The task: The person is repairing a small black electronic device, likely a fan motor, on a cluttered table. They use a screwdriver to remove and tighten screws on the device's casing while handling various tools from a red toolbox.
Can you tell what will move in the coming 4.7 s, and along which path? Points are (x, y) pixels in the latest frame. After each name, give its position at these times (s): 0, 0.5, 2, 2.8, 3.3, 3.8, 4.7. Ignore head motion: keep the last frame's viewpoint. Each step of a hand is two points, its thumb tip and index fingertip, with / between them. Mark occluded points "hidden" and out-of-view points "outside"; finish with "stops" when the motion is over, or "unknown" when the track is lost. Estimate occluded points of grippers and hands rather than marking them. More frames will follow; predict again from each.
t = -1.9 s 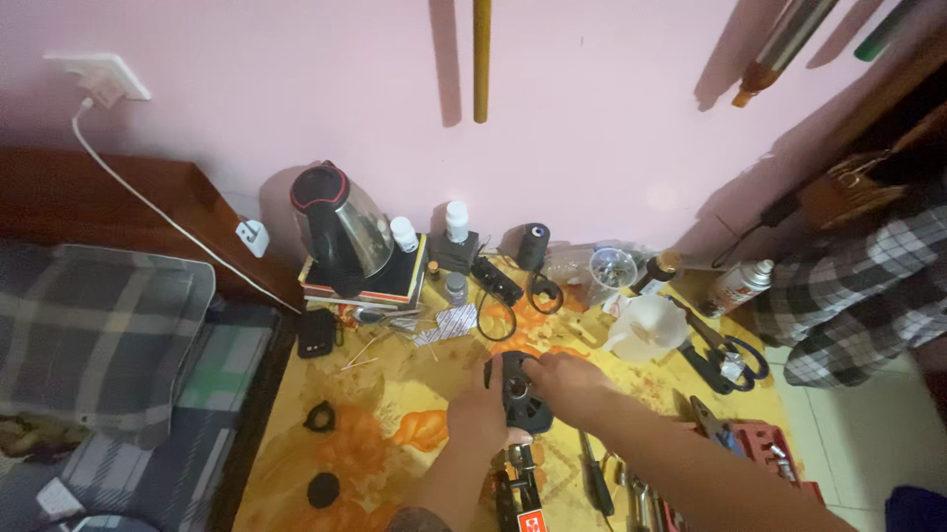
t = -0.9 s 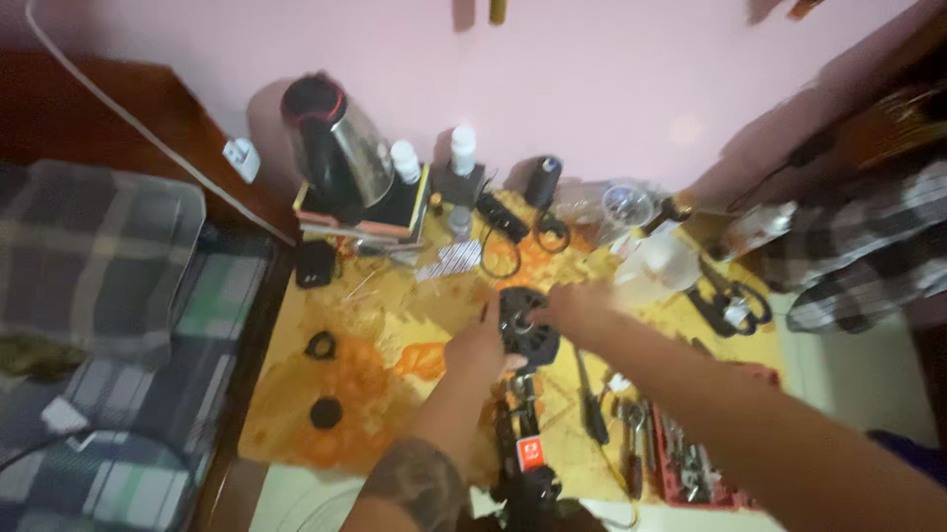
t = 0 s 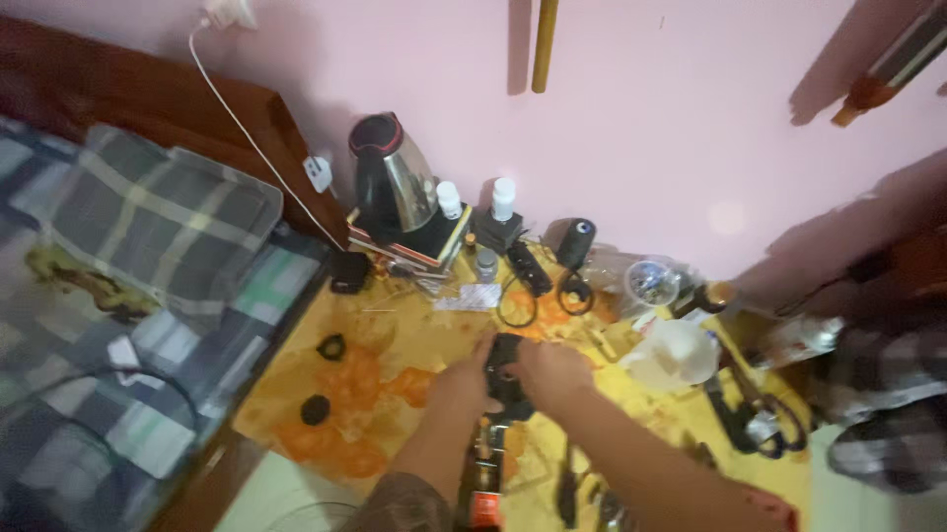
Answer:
left hand: (495, 416)/(489, 327) (487, 407)/(471, 332) stops
right hand: (511, 371)/(532, 365) (506, 364)/(529, 355) (525, 383)/(502, 360) (514, 362)/(513, 350) (514, 364)/(542, 351) (514, 375)/(524, 344) (507, 376)/(515, 351)

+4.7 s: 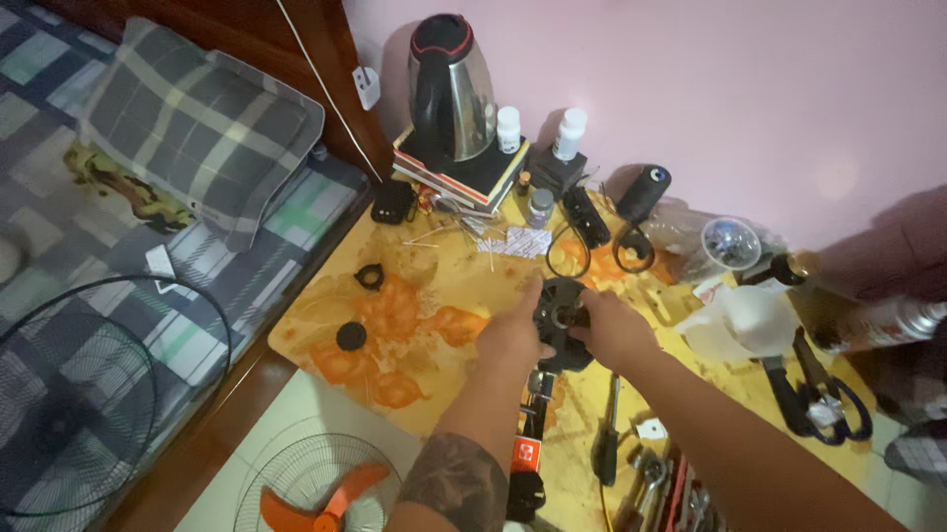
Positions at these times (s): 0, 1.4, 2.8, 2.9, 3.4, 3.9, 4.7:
left hand: (545, 357)/(536, 275) (527, 308)/(531, 321) (565, 372)/(539, 280) stops
right hand: (573, 332)/(585, 306) (567, 313)/(556, 313) (566, 302)/(574, 291) (563, 300)/(571, 289) (564, 310)/(558, 297) (566, 313)/(577, 312) (576, 318)/(574, 310)

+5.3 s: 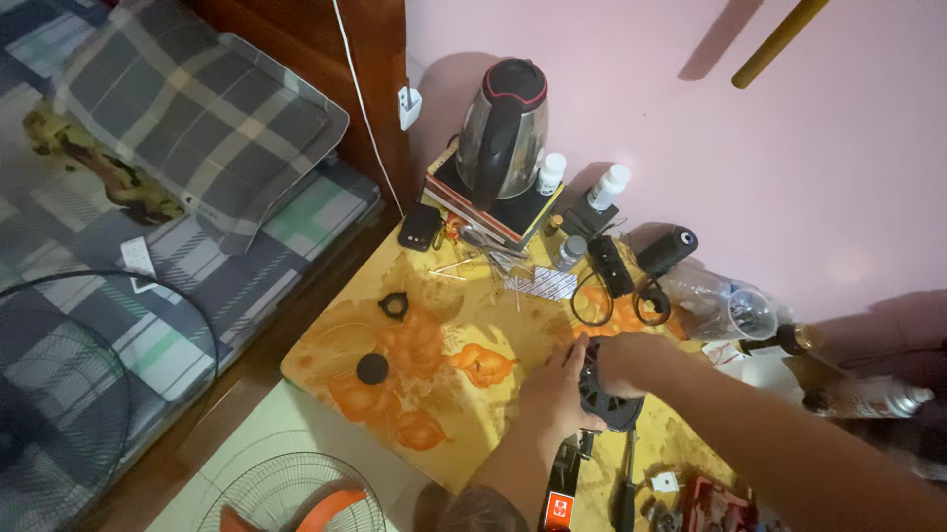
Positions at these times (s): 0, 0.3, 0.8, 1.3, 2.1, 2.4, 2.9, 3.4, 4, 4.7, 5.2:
black fan motor housing: (607, 390) (601, 387) (601, 394) (597, 395) (613, 401) (611, 392) (620, 385) (643, 384) (701, 402) stops
black-handled screwdriver: (624, 485) (624, 485) (624, 485) (624, 485) (624, 485) (624, 485) (624, 485) (633, 465) (682, 478) (767, 436) (808, 419)
small metal screw: (479, 365) (479, 365) (479, 365) (479, 365) (479, 365) (479, 365) (479, 365) (479, 365) (557, 361) (699, 354) (692, 302)
left hand: (598, 432)/(578, 333) (597, 431)/(577, 333) (600, 432)/(579, 333) (601, 431)/(581, 334) (602, 434)/(579, 334) (597, 435)/(577, 336) (597, 437)/(578, 337) (597, 434)/(590, 366) (615, 375)/(594, 361) (748, 372)/(753, 356) (756, 306)/(760, 304)
right hand: (617, 382)/(622, 380) (633, 395)/(632, 388) (607, 386)/(608, 381) (622, 394)/(623, 389) (616, 376)/(616, 370) (633, 376)/(623, 362) (616, 478)/(627, 478) (600, 481)/(613, 483) (654, 496)/(668, 491) (710, 448)/(736, 436) (738, 425)/(774, 421)

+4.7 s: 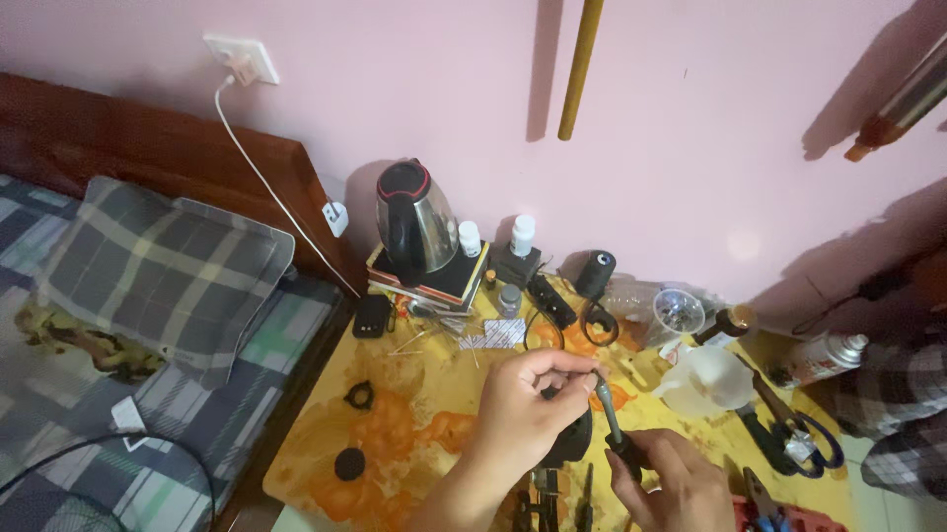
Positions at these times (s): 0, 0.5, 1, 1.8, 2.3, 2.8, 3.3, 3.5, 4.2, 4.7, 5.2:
black fan motor housing: (568, 429) (568, 429) (568, 429) (568, 429) (548, 414) (553, 413) (554, 415) (554, 414) (553, 414) (543, 416) (558, 421)
black-handled screwdriver: (617, 434) (610, 415) (615, 383) (598, 399) (581, 435) (556, 422) (556, 428) (551, 422) (546, 418) hidden hidden
small metal screw: (593, 371) (564, 330) (563, 290) hidden hidden hidden hidden hidden hidden hidden hidden
left hand: (590, 383)/(595, 368) (556, 332)/(564, 328) (551, 296)/(565, 282) (535, 305)/(547, 317) (536, 436)/(497, 386) (555, 454)/(509, 376) (555, 453)/(512, 380) (554, 452)/(511, 380) (553, 452)/(508, 382) (553, 451)/(516, 383) (569, 456)/(521, 373)
right hand: (614, 456)/(631, 439) (611, 430)/(633, 418) (622, 407)/(619, 396) (609, 412)/(608, 386) (601, 445)/(599, 429) (580, 433)/(581, 425) (580, 435)/(578, 428) (579, 434)/(577, 424) (580, 444)/(574, 426) (564, 413)/(565, 404) (562, 400)/(568, 399)

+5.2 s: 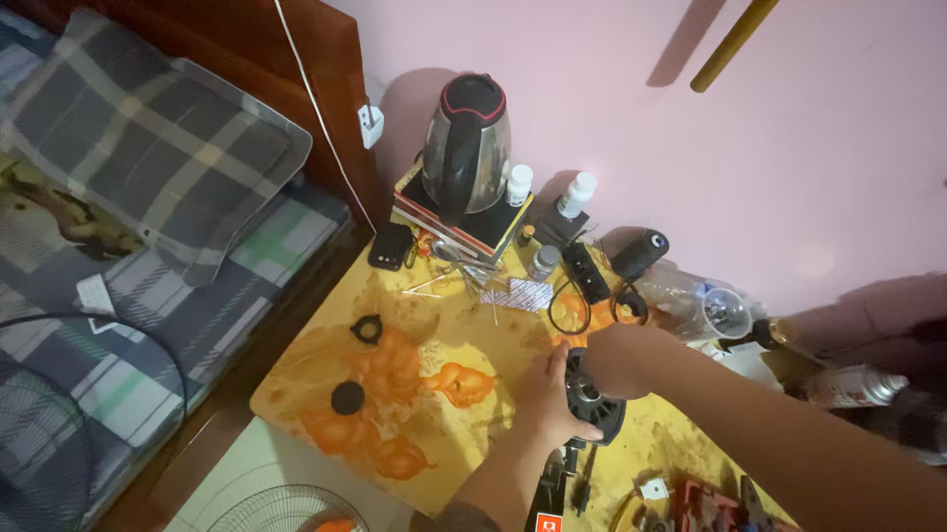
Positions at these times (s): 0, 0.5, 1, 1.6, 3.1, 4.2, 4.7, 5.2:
black fan motor housing: (592, 399) (588, 394) (579, 377) (586, 393) (586, 394) (582, 407) (606, 399) (599, 399)
right hand: (615, 382)/(619, 382) (632, 399)/(629, 395) (623, 409)/(618, 402) (633, 384)/(627, 380) (623, 399)/(619, 392) (614, 394)/(616, 379) (609, 377)/(618, 371) (638, 389)/(644, 380)

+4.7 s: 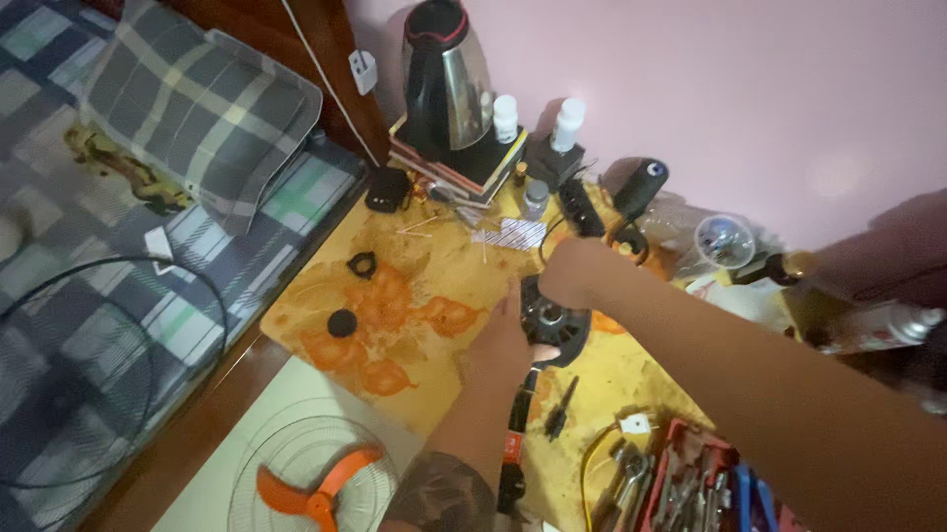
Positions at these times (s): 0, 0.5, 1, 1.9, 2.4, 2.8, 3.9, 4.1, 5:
left hand: (557, 356)/(508, 274) (553, 360)/(511, 269) (552, 357)/(514, 271) (551, 354)/(513, 275) (552, 356)/(513, 278) (549, 357)/(511, 273) (545, 352)/(505, 268) (547, 352)/(509, 266) (506, 354)/(514, 267)
right hand: (556, 298)/(570, 295) (570, 302)/(582, 297) (570, 297)/(578, 299) (547, 299)/(558, 293) (527, 281)/(544, 278) (562, 290)/(576, 291) (544, 297)/(561, 293) (558, 295)/(563, 289) (527, 299)/(562, 295)

